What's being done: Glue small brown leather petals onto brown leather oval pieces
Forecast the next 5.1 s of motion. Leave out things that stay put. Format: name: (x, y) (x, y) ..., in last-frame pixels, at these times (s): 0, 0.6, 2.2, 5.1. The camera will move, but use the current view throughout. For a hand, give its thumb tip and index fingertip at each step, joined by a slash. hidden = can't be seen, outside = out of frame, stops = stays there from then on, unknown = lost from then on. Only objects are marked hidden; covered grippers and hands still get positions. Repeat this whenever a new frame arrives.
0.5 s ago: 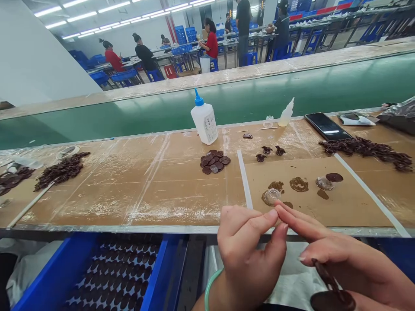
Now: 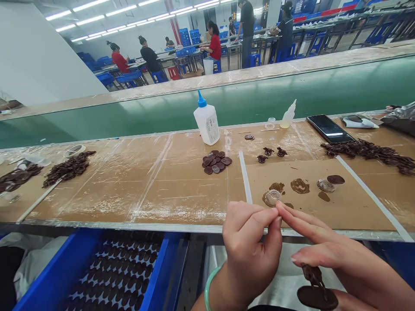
brown animal figure on oval base: (316, 288) (315, 268) (297, 227) (251, 157)
left hand: (272, 217)/(283, 217) (280, 219)/(289, 216) unknown
right hand: (307, 302)/(294, 263) (317, 277)/(305, 244) (334, 242)/(321, 216) (388, 167)/(389, 170)

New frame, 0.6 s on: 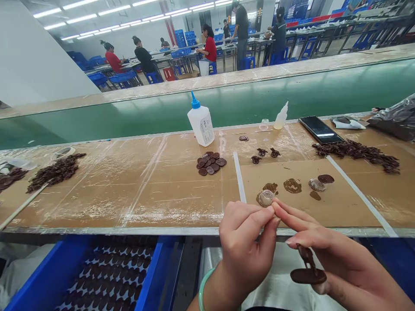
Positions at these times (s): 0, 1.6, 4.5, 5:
brown animal figure on oval base: (307, 266) (290, 226) (245, 158) (245, 158)
brown oval piece: hidden hidden (218, 167) (229, 186)
right hand: (307, 276)/(296, 244) (323, 241)/(310, 215) (375, 165)/(376, 169) unknown

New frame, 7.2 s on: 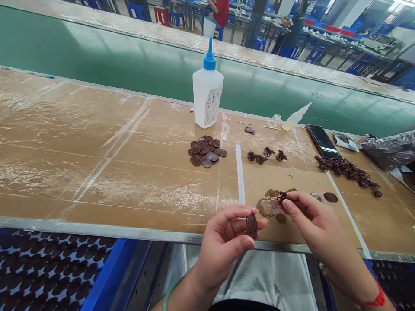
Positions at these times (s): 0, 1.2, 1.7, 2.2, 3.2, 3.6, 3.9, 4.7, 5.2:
brown oval piece: (251, 226) (249, 225) (249, 226) (248, 226) (270, 235) (304, 256) (309, 258) (312, 255) (313, 254)
small brown animal figure: (282, 198) (278, 200) (282, 199) (280, 199) (311, 212) (325, 229) (336, 251) (320, 252) (319, 252)
left hand: (258, 243)/(249, 215) (257, 240)/(248, 215) (256, 242)/(246, 214) (258, 246)/(246, 216) (282, 259)/(267, 220) (318, 284)/(302, 244) (320, 282)/(307, 245) (326, 278)/(307, 240) (327, 277)/(308, 238)
right hand: (284, 201)/(280, 203) (282, 206)/(279, 204) (285, 205)/(280, 200) (281, 204)/(278, 200) (316, 210)/(294, 207) (328, 225)/(307, 224) (336, 256)/(319, 255) (321, 261)/(310, 253) (321, 259)/(309, 251)

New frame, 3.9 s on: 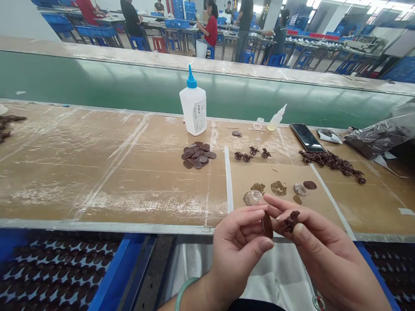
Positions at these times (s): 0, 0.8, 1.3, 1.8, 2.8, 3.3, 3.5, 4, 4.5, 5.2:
small brown animal figure: (291, 221) (281, 225) (280, 224) (278, 223) (277, 224) (275, 226) (275, 227) (273, 227) (275, 228) (277, 218)
left hand: (276, 245)/(263, 216) (279, 241)/(264, 213) (279, 239)/(265, 211) (279, 240)/(264, 215) (279, 240)/(266, 223) (278, 241)/(265, 228) (280, 246)/(266, 230) (276, 243)/(263, 230) (278, 243)/(265, 232) (267, 231)/(259, 220)
right hand: (291, 226)/(279, 226) (282, 231)/(273, 226) (281, 229)/(272, 225) (279, 230)/(268, 222) (280, 230)/(273, 224) (279, 230)/(270, 225) (277, 235)/(268, 227) (276, 231)/(266, 225) (278, 232)/(270, 227) (279, 227)/(280, 227)

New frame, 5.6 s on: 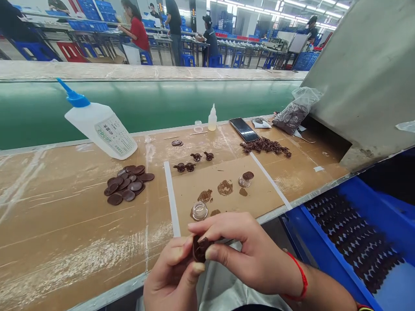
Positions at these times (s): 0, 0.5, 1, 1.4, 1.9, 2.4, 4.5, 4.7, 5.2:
brown oval piece: (198, 248) (202, 251) (201, 264) (200, 265) (199, 262) (205, 259) (170, 179) stops
small brown animal figure: (204, 246) (208, 248) (208, 260) (207, 260) (203, 260) (206, 255) (167, 178) stops
brown oval piece: hidden hidden hidden hidden hidden hidden (147, 183) (145, 179) (147, 200)
left hand: (201, 261)/(190, 252) (207, 266)/(199, 254) (206, 286)/(193, 272) (206, 285)/(195, 271) (195, 287)/(190, 251) (202, 284)/(193, 252) (147, 185)/(155, 183) (147, 178)/(153, 182) (145, 195)/(140, 201)
right hand: (205, 255)/(200, 254) (213, 250)/(207, 253) (211, 266)/(204, 259) (209, 266)/(202, 261) (212, 258)/(188, 248) (215, 251)/(192, 247) (280, 179)/(275, 175) (279, 173)/(275, 171) (254, 154)/(260, 156)

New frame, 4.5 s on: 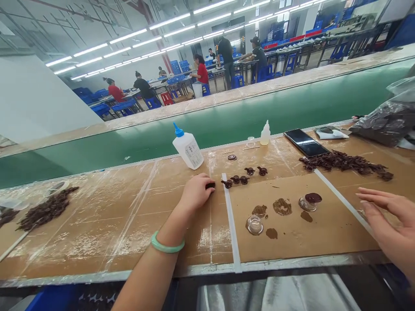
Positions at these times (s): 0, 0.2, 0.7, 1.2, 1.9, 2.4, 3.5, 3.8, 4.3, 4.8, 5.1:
brown oval piece: (210, 185) (209, 182) (215, 199) (219, 221) (220, 230) (225, 240) (285, 309) (260, 282) (224, 257) stops
small brown animal figure: hidden hidden hidden (329, 183) (351, 182) (350, 178) (275, 258) (270, 228) (274, 221) (259, 215) (259, 217)
left hand: (210, 187)/(215, 186) (210, 182)/(214, 185) (215, 195)/(209, 199) (219, 216)/(213, 225) (224, 241)/(220, 219) (228, 254)/(225, 225) outside/(293, 295) outside/(258, 267) (223, 274)/(227, 244) (231, 279)/(226, 244) (228, 275)/(226, 245)
right hand: (364, 204)/(354, 197) (363, 196)/(355, 192) (318, 167)/(328, 170) (333, 187)/(329, 188) (346, 184)/(349, 184) (350, 178)/(353, 180) (279, 267)/(270, 256) (271, 233)/(266, 229) (276, 226)/(276, 220) (259, 218)/(262, 214) (259, 220)/(261, 215)

